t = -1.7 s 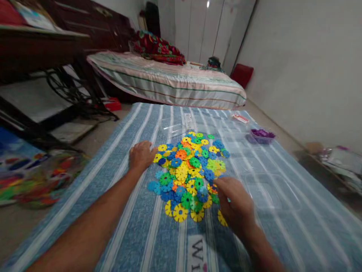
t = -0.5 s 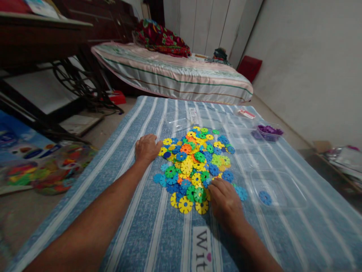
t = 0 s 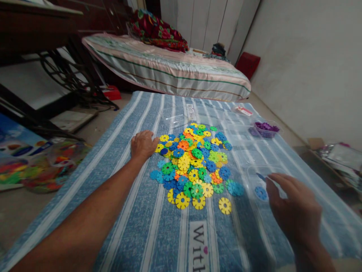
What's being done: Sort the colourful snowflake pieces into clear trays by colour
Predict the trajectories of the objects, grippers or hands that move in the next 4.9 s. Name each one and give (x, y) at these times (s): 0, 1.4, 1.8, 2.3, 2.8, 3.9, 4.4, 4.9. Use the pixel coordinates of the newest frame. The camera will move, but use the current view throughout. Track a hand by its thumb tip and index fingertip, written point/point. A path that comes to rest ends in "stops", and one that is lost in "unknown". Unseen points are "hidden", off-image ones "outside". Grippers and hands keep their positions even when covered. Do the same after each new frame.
blue snowflake piece: (261, 178) (265, 192) stops
yellow snowflake piece: (225, 206) (255, 153) (258, 153) stops
yellow snowflake piece: (207, 190) (207, 190) (207, 190) (206, 189) (238, 158) (249, 153) stops
green snowflake piece: (197, 191) (197, 191) (197, 191) (197, 191) (197, 191) (201, 186) (201, 189) (246, 127)
right hand: (269, 181)/(267, 178) (258, 151)/(254, 151) (217, 194)/(215, 201) (208, 191)/(209, 195) (245, 161)/(242, 166) (198, 193)/(198, 184) (201, 192)/(201, 192) (249, 131)/(247, 131)

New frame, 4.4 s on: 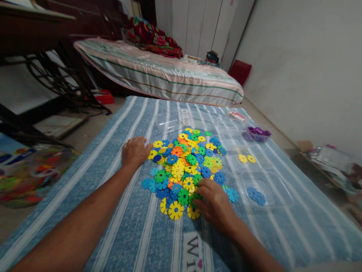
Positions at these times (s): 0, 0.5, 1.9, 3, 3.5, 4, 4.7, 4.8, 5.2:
green snowflake piece: (195, 199) (238, 134) (232, 142) stops
green snowflake piece: (184, 196) (184, 196) (234, 138) (238, 143) stops
yellow snowflake piece: hidden (195, 194) (195, 194) (196, 194) (221, 168) (252, 161) stops
yellow snowflake piece: (193, 212) (193, 212) (193, 212) (193, 212) (193, 212) (193, 212) (193, 211) (193, 212) (249, 159)
right hand: (196, 201)/(195, 200) (242, 138)/(240, 137) (234, 139)/(232, 142) (195, 199)/(196, 195) (226, 169)/(222, 174) (205, 196)/(202, 198) (194, 211)/(192, 210) (196, 209)/(194, 212) (247, 161)/(246, 160)

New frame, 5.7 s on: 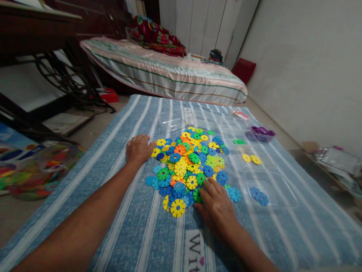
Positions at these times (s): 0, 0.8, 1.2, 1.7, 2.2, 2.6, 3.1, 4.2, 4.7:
green snowflake piece: (198, 196) (222, 162) (241, 142) stops
green snowflake piece: (215, 193) (215, 193) (215, 193) (213, 193) (217, 181) (238, 141) stops
right hand: (196, 203)/(197, 195) (227, 162)/(224, 169) (219, 175)/(218, 179) (211, 195)/(213, 190) (220, 182)/(219, 189) (245, 146)/(244, 153) (222, 199)/(216, 195) (220, 184)/(215, 185) (214, 196)/(213, 199)

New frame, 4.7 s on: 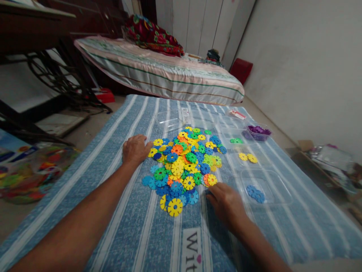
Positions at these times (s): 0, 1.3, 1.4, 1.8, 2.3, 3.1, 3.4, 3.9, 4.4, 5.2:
dark blue snowflake piece: (208, 192) (211, 201) (210, 201) (210, 197) (242, 180) (256, 184) stops
blue snowflake piece: hidden hidden hidden hidden (177, 190) (177, 194) (175, 188) (213, 180) (259, 186) (259, 186)
yellow snowflake piece: (175, 207) (175, 207) (175, 207) (175, 207) (175, 207) (175, 207) (175, 207) (175, 207) (175, 207) (191, 212)
right hand: (211, 195)/(210, 198) (213, 204)/(209, 205) (211, 205)/(207, 204) (215, 199)/(208, 202) (247, 177)/(242, 175) (182, 195)/(177, 188) (177, 194)/(174, 186) (222, 183)/(220, 183) (211, 195)/(208, 195) (196, 218)/(196, 217)

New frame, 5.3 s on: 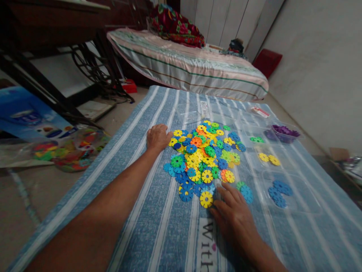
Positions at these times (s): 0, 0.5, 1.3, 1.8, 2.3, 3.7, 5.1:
blue snowflake piece: (202, 190) (202, 190) (222, 183) (249, 185) (278, 188) hidden hidden
blue snowflake piece: (186, 193) (186, 193) (186, 193) (186, 193) (184, 192) (282, 193) hidden
yellow snowflake piece: (206, 199) (212, 195) (221, 196) stops
right hand: (214, 205)/(213, 206) (210, 197)/(210, 192) (224, 189)/(219, 189) (248, 187)/(246, 185) (180, 200)/(184, 188) (188, 187)/(181, 181) (184, 183)/(183, 178)

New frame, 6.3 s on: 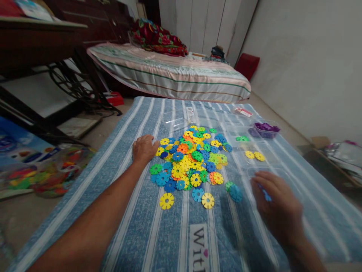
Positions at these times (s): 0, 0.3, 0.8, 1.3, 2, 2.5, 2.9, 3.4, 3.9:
dark blue snowflake piece: (261, 187) (268, 184) hidden hidden hidden hidden hidden hidden hidden
yellow snowflake piece: (208, 200) (206, 199) (208, 204) (211, 209) (251, 155) stops
yellow snowflake piece: (217, 178) (217, 178) (217, 178) (217, 178) (219, 181) (221, 181) (247, 156) (259, 162) (259, 162)
orange snowflake piece: (213, 178) (213, 178) (213, 178) (213, 178) (213, 178) (213, 178) (213, 178) (211, 180) (213, 198)
right hand: (253, 183)/(252, 182) (201, 204)/(204, 192) (211, 197)/(209, 200) (210, 207)/(211, 208) (218, 186)/(218, 182) (223, 181)/(222, 190) (245, 159)/(243, 158) (212, 181)/(211, 184) (214, 187)/(212, 192)

